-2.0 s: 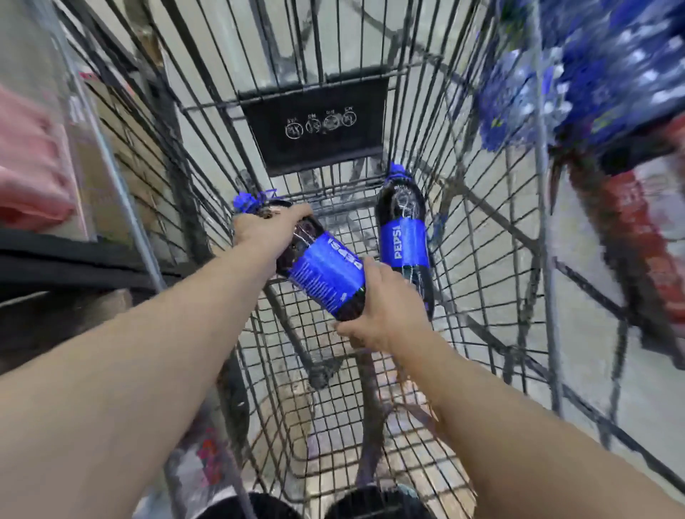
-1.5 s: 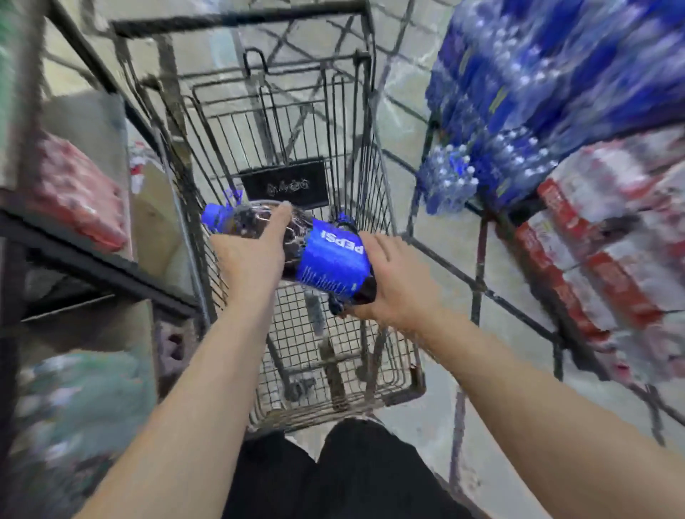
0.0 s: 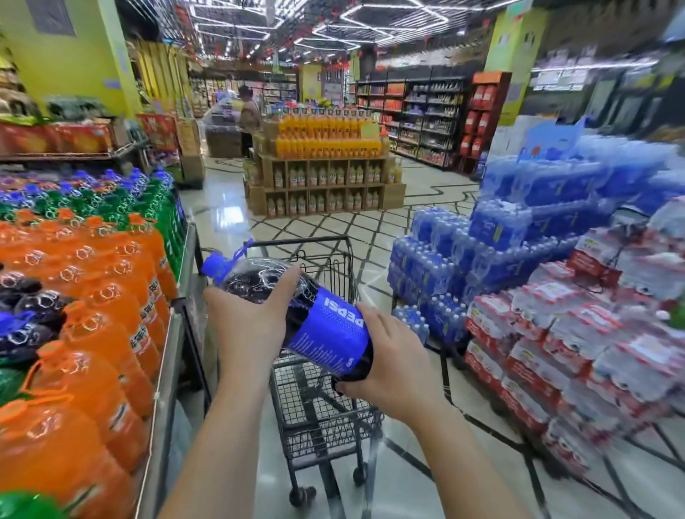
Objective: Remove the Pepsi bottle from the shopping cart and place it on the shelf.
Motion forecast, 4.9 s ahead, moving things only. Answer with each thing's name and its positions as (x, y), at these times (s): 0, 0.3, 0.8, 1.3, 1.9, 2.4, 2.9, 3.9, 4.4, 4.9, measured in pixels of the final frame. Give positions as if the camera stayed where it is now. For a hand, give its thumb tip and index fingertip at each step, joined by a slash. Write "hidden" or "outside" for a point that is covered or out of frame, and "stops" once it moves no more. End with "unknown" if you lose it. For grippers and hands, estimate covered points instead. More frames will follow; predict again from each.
large Pepsi bottle with blue cap: (298, 315) (278, 389) outside hidden hidden hidden hidden outside outside outside
left hand: (295, 267)/(238, 280) (269, 317)/(191, 333) outside unknown
right hand: (334, 385)/(357, 299) (327, 456)/(349, 337) outside unknown

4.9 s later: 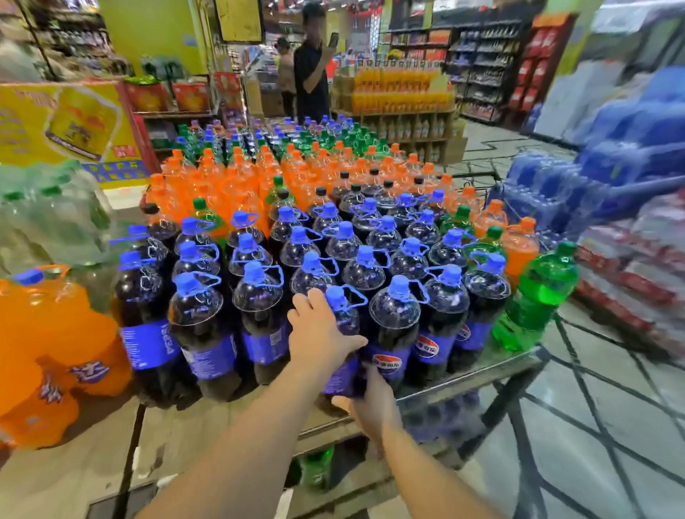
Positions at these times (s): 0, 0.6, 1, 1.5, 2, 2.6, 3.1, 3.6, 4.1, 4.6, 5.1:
left hand: (368, 338)/(316, 297) (407, 335)/(379, 265) (529, 335)/(506, 271) (666, 307)/(627, 252) (664, 268)/(623, 233) (609, 231)/(580, 209) (576, 215)/(553, 197) (535, 218)/(516, 207) (497, 234)/(484, 228) (485, 260)/(470, 260) (480, 256)/(471, 265)
right hand: (333, 406)/(354, 371) (463, 386)/(504, 341) (588, 361)/(624, 311) outside outside (641, 245)/(646, 229) (596, 220)/(587, 213) (552, 229)/(550, 223) (517, 241)/(523, 244) (495, 268)/(503, 278) (492, 272)/(502, 276)

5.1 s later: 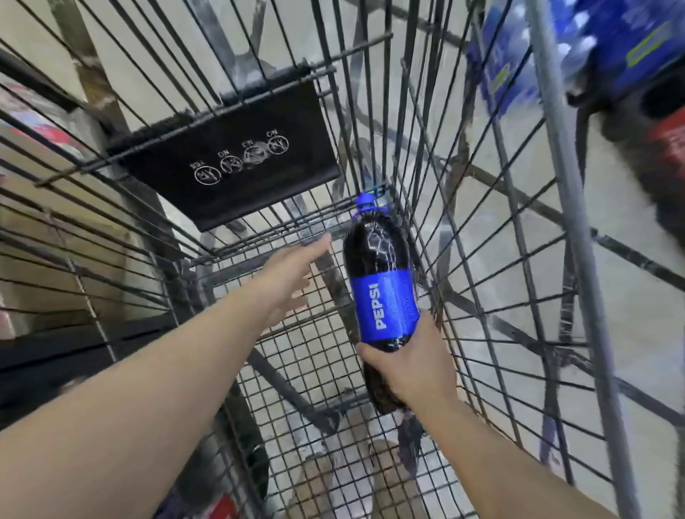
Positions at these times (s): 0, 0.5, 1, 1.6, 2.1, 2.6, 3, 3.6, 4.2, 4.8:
large Pepsi bottle with blue cap: (383, 300) (335, 316) (297, 325) outside hidden hidden hidden hidden hidden hidden
left hand: (333, 237)/(317, 251) (338, 261)/(319, 272) (280, 267)/(263, 285) unknown
right hand: (353, 348)/(401, 326) (338, 384)/(378, 318) (335, 403)/(354, 315) outside/(324, 508) unknown

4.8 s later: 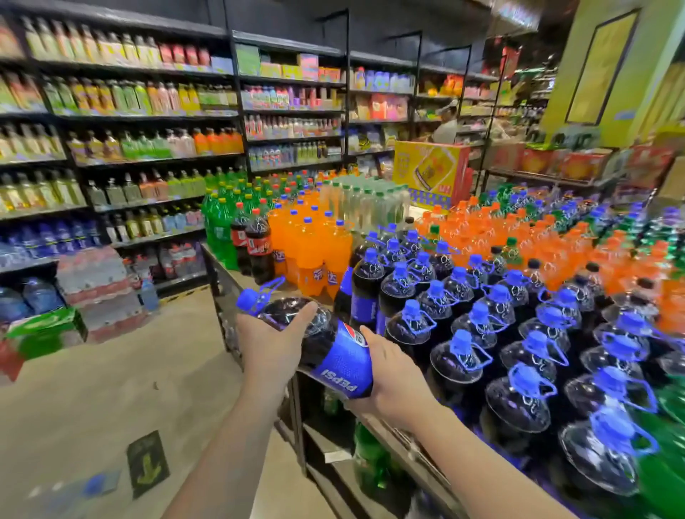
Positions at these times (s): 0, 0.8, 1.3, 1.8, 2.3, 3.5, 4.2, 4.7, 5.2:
large Pepsi bottle with blue cap: (316, 342) (329, 286) (355, 315) (364, 329) (372, 330) (381, 342) (375, 338) stops
left hand: (317, 303)/(275, 306) (321, 254)/(296, 249) (341, 284)/(334, 272) (351, 304)/(351, 286) (364, 307)/(364, 284) (371, 319)/(389, 290) (356, 318)/(385, 286) (323, 308)/(356, 284) (312, 273)/(332, 251)
right hand: (344, 405)/(361, 325) (322, 319)/(351, 282) (330, 344)/(370, 327) (337, 354)/(372, 343) (363, 345)/(370, 333) (348, 342)/(382, 361) (347, 343)/(376, 357) (341, 338)/(391, 346) (346, 272)/(390, 265)

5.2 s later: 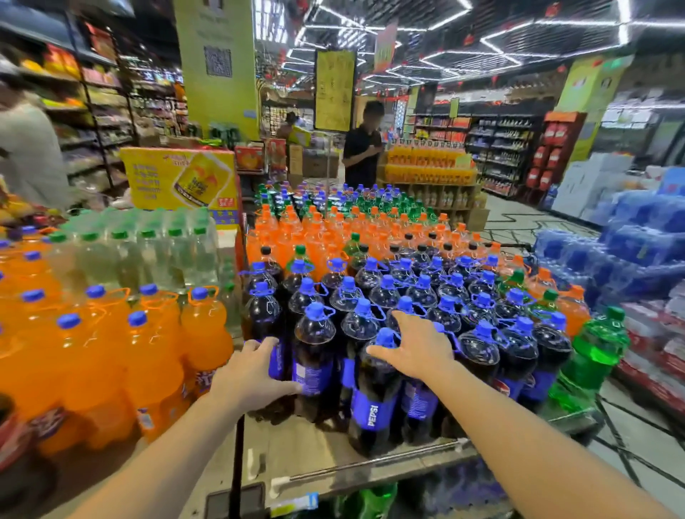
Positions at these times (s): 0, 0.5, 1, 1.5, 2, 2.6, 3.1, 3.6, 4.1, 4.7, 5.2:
large Pepsi bottle with blue cap: (264, 337) (264, 337) (268, 347) (268, 350) (265, 361) stops
large Pepsi bottle with blue cap: (260, 284) (260, 284) (260, 284) (260, 284) (260, 284) (260, 284) (260, 284) (262, 299) (265, 302) (264, 305) (268, 308)
left hand: (307, 384)/(278, 336) (277, 358)/(245, 333) (273, 354)/(240, 334) (281, 361)/(242, 337) (271, 387)/(258, 339) (250, 380)/(262, 347) (261, 330)/(259, 321) (251, 308)/(246, 310) (265, 317)/(262, 329) (255, 316)/(271, 327) (256, 318)/(264, 324)
right hand: (367, 346)/(395, 307) (279, 308)/(295, 275) (249, 304)/(258, 281) (251, 309)/(261, 291) (251, 329)/(264, 312) (250, 313)/(263, 304) (258, 275)/(270, 268) (250, 277)/(259, 264) (256, 288)/(262, 274) (256, 301)/(262, 285) (256, 301)/(264, 288)

